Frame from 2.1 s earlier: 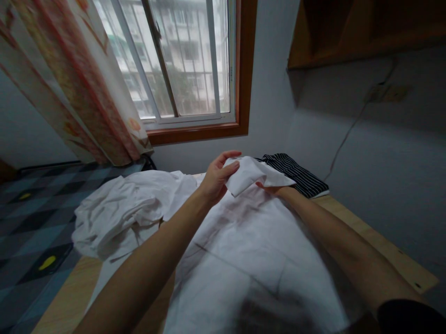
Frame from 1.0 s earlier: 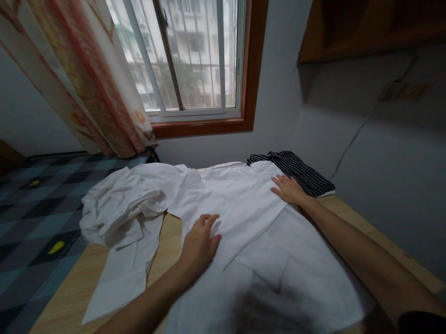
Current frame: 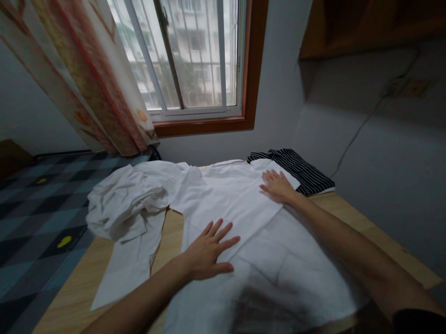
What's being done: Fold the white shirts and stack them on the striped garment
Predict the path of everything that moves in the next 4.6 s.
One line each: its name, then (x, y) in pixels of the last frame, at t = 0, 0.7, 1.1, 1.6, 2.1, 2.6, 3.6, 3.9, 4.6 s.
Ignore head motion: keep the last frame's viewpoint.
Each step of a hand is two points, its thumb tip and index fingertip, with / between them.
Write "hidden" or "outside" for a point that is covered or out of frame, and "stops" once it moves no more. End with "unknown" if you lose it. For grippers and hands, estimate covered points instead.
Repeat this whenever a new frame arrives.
white button-up shirt: (252, 230) (250, 231) (250, 231) (249, 233) (247, 225) (248, 224) (268, 227) stops
left hand: (234, 271)/(240, 239) outside/(237, 274) outside/(221, 295) (188, 241)/(193, 224) (188, 181)/(184, 179) (188, 175)/(188, 172) (231, 172)/(230, 173) (224, 183)/(223, 176) (225, 205)/(226, 190)
right hand: (261, 187)/(263, 175) (280, 273)/(263, 235) (319, 314)/(293, 262) (278, 286)/(263, 256) (175, 313)/(149, 310) (171, 313)/(167, 316) (235, 308)/(248, 307) (241, 306)/(255, 310) (214, 289)/(220, 275)

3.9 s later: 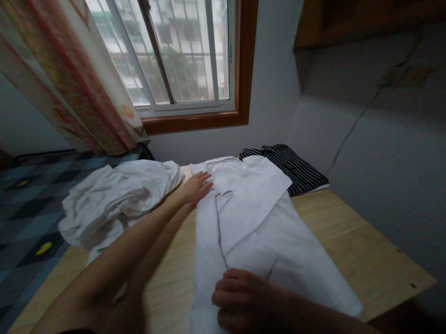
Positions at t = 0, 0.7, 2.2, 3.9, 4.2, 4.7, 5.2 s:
white button-up shirt: (254, 232) (254, 231) (249, 219) (251, 224) (253, 224) (250, 224) (250, 230)
left hand: (212, 183)/(211, 176) (214, 206)/(215, 190) (206, 172)/(206, 172) (191, 172)/(192, 169) (210, 186)/(210, 183) (216, 185)/(213, 173) (211, 175)/(208, 167)
right hand: (223, 321)/(238, 325) (191, 306)/(200, 288) (181, 283)/(185, 238) (184, 273)/(185, 243) (184, 275)/(187, 241) (187, 311)/(179, 284) outside/(186, 319)

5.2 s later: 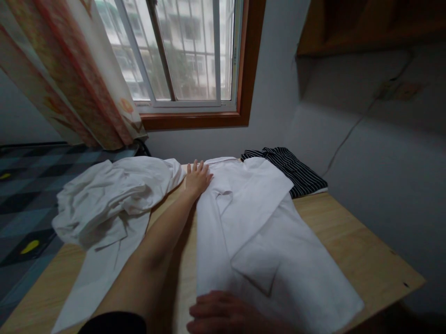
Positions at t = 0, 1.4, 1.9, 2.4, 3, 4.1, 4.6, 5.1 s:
white button-up shirt: (254, 230) (255, 229) (238, 234) (240, 236) (241, 243) (242, 251) (240, 240) (236, 233)
left hand: (214, 175)/(211, 166) (266, 162)/(263, 162) (227, 179)/(225, 172) (226, 176)/(229, 168) (247, 221)/(255, 218) (246, 232)/(242, 233) (241, 265)/(244, 252) (238, 319)/(261, 284)

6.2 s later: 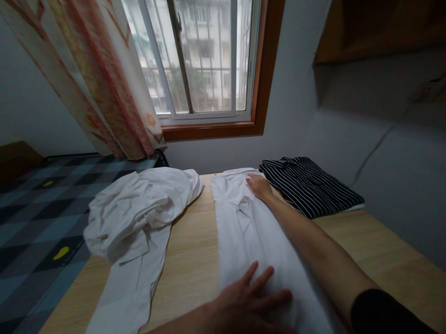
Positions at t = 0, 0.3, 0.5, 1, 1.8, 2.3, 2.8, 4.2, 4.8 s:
white button-up shirt: (256, 241) (260, 252) (262, 255) (269, 267) (267, 281) (262, 295) (244, 220) (241, 228) (242, 228)
left hand: outside outside outside outside outside outside (213, 181)/(212, 184) (226, 203)/(224, 192) (240, 252)/(240, 228)
right hand: (247, 179)/(248, 175) (259, 224)/(254, 205) (300, 316)/(278, 264) outside outside unknown

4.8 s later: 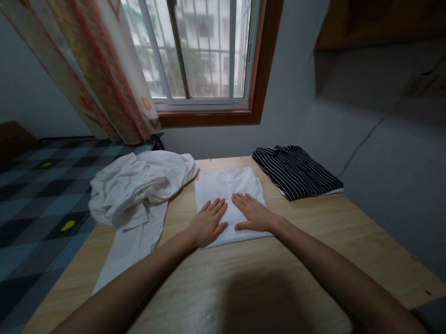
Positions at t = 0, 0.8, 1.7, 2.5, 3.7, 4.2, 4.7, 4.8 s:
white button-up shirt: (231, 204) (231, 203) (246, 200) (238, 206) (238, 229) (247, 227) (250, 230) (257, 225)
left hand: (228, 223)/(229, 205) (202, 239)/(212, 222) unknown
right hand: (233, 229)/(230, 199) (270, 231)/(259, 225) (299, 161)/(294, 159) (256, 194)/(250, 186) (262, 221)/(260, 203) (278, 210)/(275, 208) (276, 223)/(265, 206) (281, 217)/(268, 199)

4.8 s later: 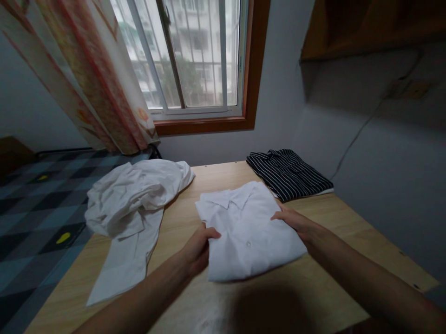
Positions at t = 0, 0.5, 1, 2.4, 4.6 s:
white button-up shirt: (248, 228) (290, 152) (283, 165) (283, 174) (283, 174)
crumpled white shirt: (134, 197) (134, 197) (134, 197) (131, 195) (308, 243)
left hand: (223, 236)/(228, 216) (270, 164)/(262, 149) (288, 195)/(287, 182) (141, 183)/(144, 177) (221, 238)/(215, 200)
right hand: (273, 219)/(261, 203) (311, 147)/(304, 136) unknown

